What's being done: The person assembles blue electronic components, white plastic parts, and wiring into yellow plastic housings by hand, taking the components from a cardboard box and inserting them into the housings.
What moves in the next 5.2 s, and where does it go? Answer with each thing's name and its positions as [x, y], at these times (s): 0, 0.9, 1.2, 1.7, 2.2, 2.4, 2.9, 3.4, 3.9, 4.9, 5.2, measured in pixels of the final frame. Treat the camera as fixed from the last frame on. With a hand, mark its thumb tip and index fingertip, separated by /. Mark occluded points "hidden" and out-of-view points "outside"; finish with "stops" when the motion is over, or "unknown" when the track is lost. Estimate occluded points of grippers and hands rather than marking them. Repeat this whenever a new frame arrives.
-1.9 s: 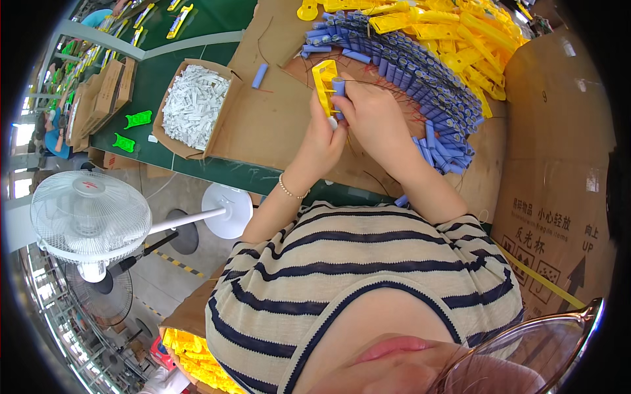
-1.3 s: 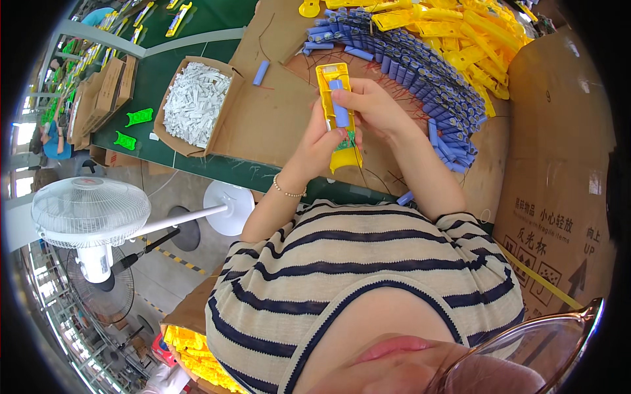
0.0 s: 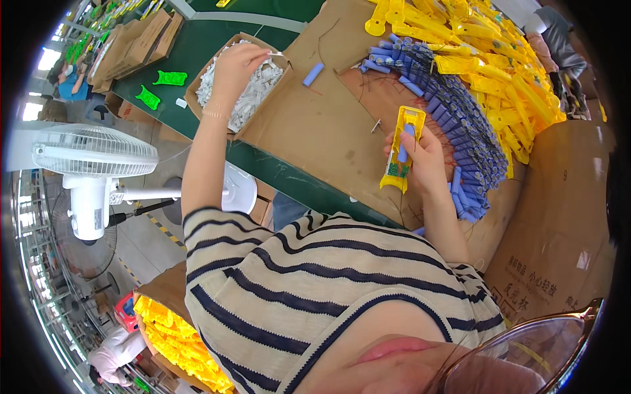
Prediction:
yellow plastic housing: [403, 148] [404, 145] [402, 143] [404, 142] [399, 149] [399, 149] [395, 156] [397, 161] [383, 157] outside outside
blue battery with wires: [406, 143] [406, 146] [404, 145] [402, 140] [397, 143] [396, 143] [393, 147] [394, 154] [380, 147] outside outside
small white plastic clip: [275, 54] [383, 116] [381, 113] [398, 116] [395, 122] [394, 122] [390, 121] [392, 122] hidden hidden hidden
left hand: [266, 58]/[268, 51] [375, 117]/[373, 111] [376, 117]/[378, 101] [382, 119]/[384, 109] [381, 124]/[382, 115] [383, 123]/[382, 115] [379, 123]/[374, 116] [385, 122]/[381, 117] [367, 117]/[375, 109] [295, 26]/[291, 1] [304, 81]/[311, 50]
right hand: [401, 134]/[396, 127] [394, 144]/[395, 129] [392, 145]/[393, 128] [389, 145]/[399, 128] [385, 147]/[391, 136] [385, 149]/[394, 140] [384, 153]/[388, 143] [383, 151]/[385, 147] [389, 161]/[383, 156] [462, 28]/[456, 19] [474, 3]/outside

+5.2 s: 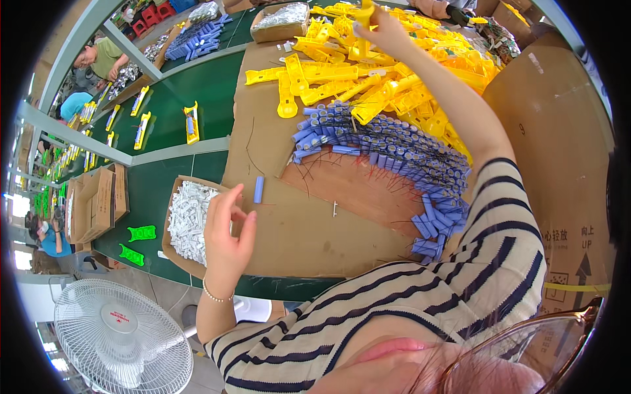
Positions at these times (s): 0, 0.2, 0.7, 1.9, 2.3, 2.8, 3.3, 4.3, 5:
yellow plastic housing: [364, 25] [397, 64] [384, 212] [352, 239] [327, 237] [296, 230] [304, 220] [356, 214] [350, 219]
white wired plastic panel: hidden [410, 65] [395, 192] [368, 230] [402, 219] [394, 218] [418, 248] [380, 209] [362, 205]
left hand: [251, 217]/[241, 188] [259, 188]/[253, 160] [377, 236]/[385, 153] [344, 241]/[366, 222] [331, 235]/[338, 223] [276, 238]/[291, 195] [301, 224]/[295, 194] [358, 233]/[354, 200] [357, 233]/[351, 205]
right hand: [356, 28]/[362, 11] [407, 57]/[371, 25] [390, 177]/[351, 175] [372, 268]/[343, 237] [405, 219]/[398, 210] [395, 226]/[392, 213] [411, 261]/[409, 247] [392, 208]/[380, 204] [381, 214]/[375, 204]

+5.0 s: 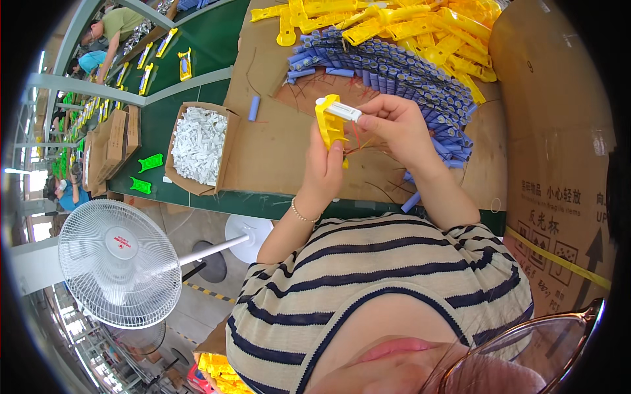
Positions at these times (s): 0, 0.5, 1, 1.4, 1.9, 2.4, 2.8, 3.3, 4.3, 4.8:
yellow plastic housing: [332, 128] [343, 142] [350, 152] [352, 149] [355, 153] [360, 147] [355, 146] [352, 140] [306, 133] [299, 134]
white wired plastic panel: [340, 110] [348, 111] [364, 112] [361, 106] [355, 106] [354, 114] [353, 120] [346, 95] hidden hidden
left hand: [337, 142]/[335, 115] [341, 145]/[346, 118] [349, 142]/[357, 123] [351, 142]/[357, 121] [352, 145]/[361, 125] [353, 140]/[368, 136] [348, 144]/[332, 109] [356, 149]/[355, 124] [315, 140]/[293, 112] [305, 140]/[288, 111]
right hand: [360, 121]/[355, 112] [363, 124]/[361, 108] [377, 118]/[380, 109] [375, 115]/[376, 108] [369, 113]/[366, 98] [370, 105]/[358, 95] [363, 133]/[353, 104] [355, 131]/[352, 99] [327, 153]/[329, 149] [338, 77]/[341, 75]

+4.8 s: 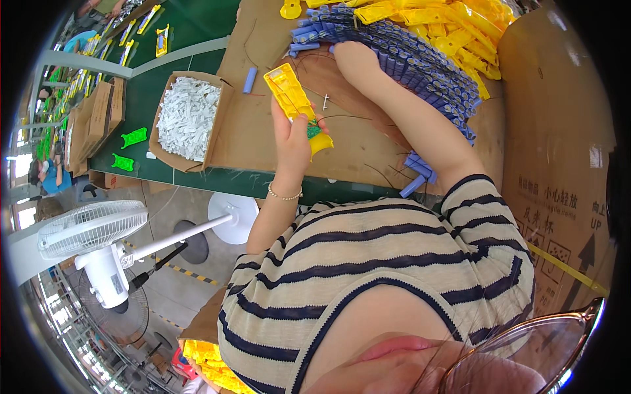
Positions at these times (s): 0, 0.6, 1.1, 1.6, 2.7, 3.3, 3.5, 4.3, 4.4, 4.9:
yellow plastic housing: [298, 110] [331, 94] [337, 113] [334, 118] [344, 109] [352, 111] [353, 112] [351, 121] stops
blue battery with wires: [334, 49] [342, 97] [338, 99] [334, 103] [344, 96] [352, 99] [353, 105] [346, 116] stops
small white plastic clip: hidden hidden hidden hidden [205, 81] [269, 81] [273, 88] [324, 99] [321, 99] [312, 99]
small white plastic clip: hidden hidden hidden hidden [216, 94] [317, 98] stops
left hand: [304, 116]/[287, 85] [342, 116]/[325, 78] [336, 114]/[330, 83] [338, 116]/[336, 97] [196, 83]/[204, 73] [275, 91]/[272, 79] [280, 89]/[277, 82] [318, 109]/[321, 88] [316, 108]/[315, 84] [306, 106]/[297, 83]
right hand: [339, 56]/[342, 54] [342, 99]/[339, 94] [331, 96]/[324, 94] [329, 106]/[324, 103] [346, 91]/[339, 79] [349, 96]/[342, 80] [349, 106]/[342, 81] [341, 126]/[336, 93] stops

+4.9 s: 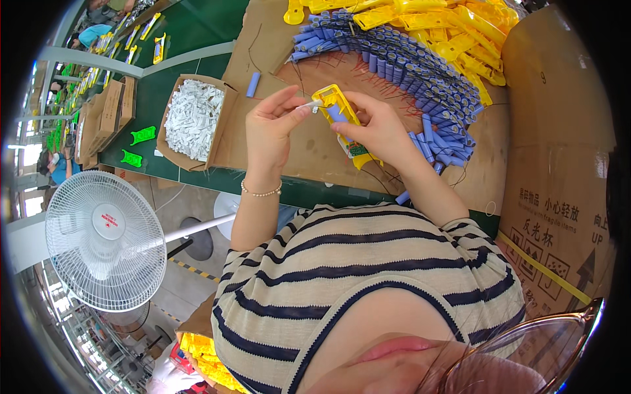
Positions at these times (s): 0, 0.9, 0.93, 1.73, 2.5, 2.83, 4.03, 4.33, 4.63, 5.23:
yellow plastic housing: [345, 126] [343, 123] [343, 123] [324, 124] [212, 22] [191, 29] stops
blue battery with wires: [339, 121] [338, 114] [338, 114] [317, 120] [209, 24] [190, 31] stops
small white plastic clip: [312, 104] [331, 92] [330, 92] hidden hidden hidden hidden hidden hidden hidden
yellow plastic housing: hidden hidden hidden hidden hidden hidden [301, 8] [303, 25] [337, 61] [372, 99]
white wired plastic panel: hidden hidden hidden hidden hidden hidden [351, 141] [403, 145] [396, 102] [381, 68]
left hand: [305, 110]/[297, 88] [318, 96]/[309, 87] [319, 97]/[311, 87] [296, 98]/[301, 90] [206, 34]/[200, 37] [224, 63]/[216, 43] [317, 47]/[325, 7] [314, 61]/[313, 27] [335, 98]/[341, 61] [357, 129]/[365, 92]
right hand: [338, 131]/[336, 100] [332, 120]/[336, 97] [333, 119]/[337, 96] [352, 138]/[351, 110] outside outside [345, 147]/[327, 113] [398, 134]/[383, 104] [399, 121]/[388, 123] [395, 84]/[388, 94]

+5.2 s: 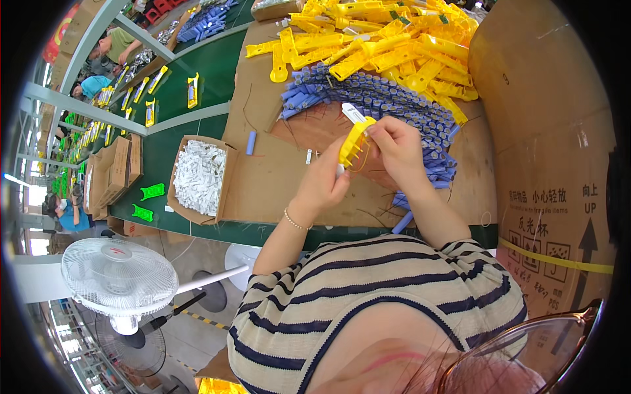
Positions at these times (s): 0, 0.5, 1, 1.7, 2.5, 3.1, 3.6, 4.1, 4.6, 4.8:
yellow plastic housing: [353, 144] [357, 151] [323, 141] [269, 172] [312, 153] [311, 168] [305, 176] [305, 207] [279, 194] [281, 189]
blue battery with wires: hidden hidden hidden [289, 113] [318, 153] [311, 159] [302, 165] [301, 198] [272, 183] [273, 178]
left hand: [345, 173]/[347, 139] [349, 162]/[359, 146] [322, 154]/[322, 133] [277, 178]/[272, 165] [324, 169]/[314, 150] [310, 175]/[315, 156] [306, 172]/[310, 159] [313, 210]/[308, 195] [280, 192]/[279, 181] [281, 187]/[281, 176]
right hand: [369, 128]/[365, 138] [362, 119]/[356, 113] [344, 156]/[347, 154] [296, 117]/[295, 114] [318, 154]/[316, 147] [307, 155]/[301, 152] [297, 164]/[295, 166] [297, 201]/[290, 191] [319, 154]/[314, 151] [316, 152]/[310, 149]

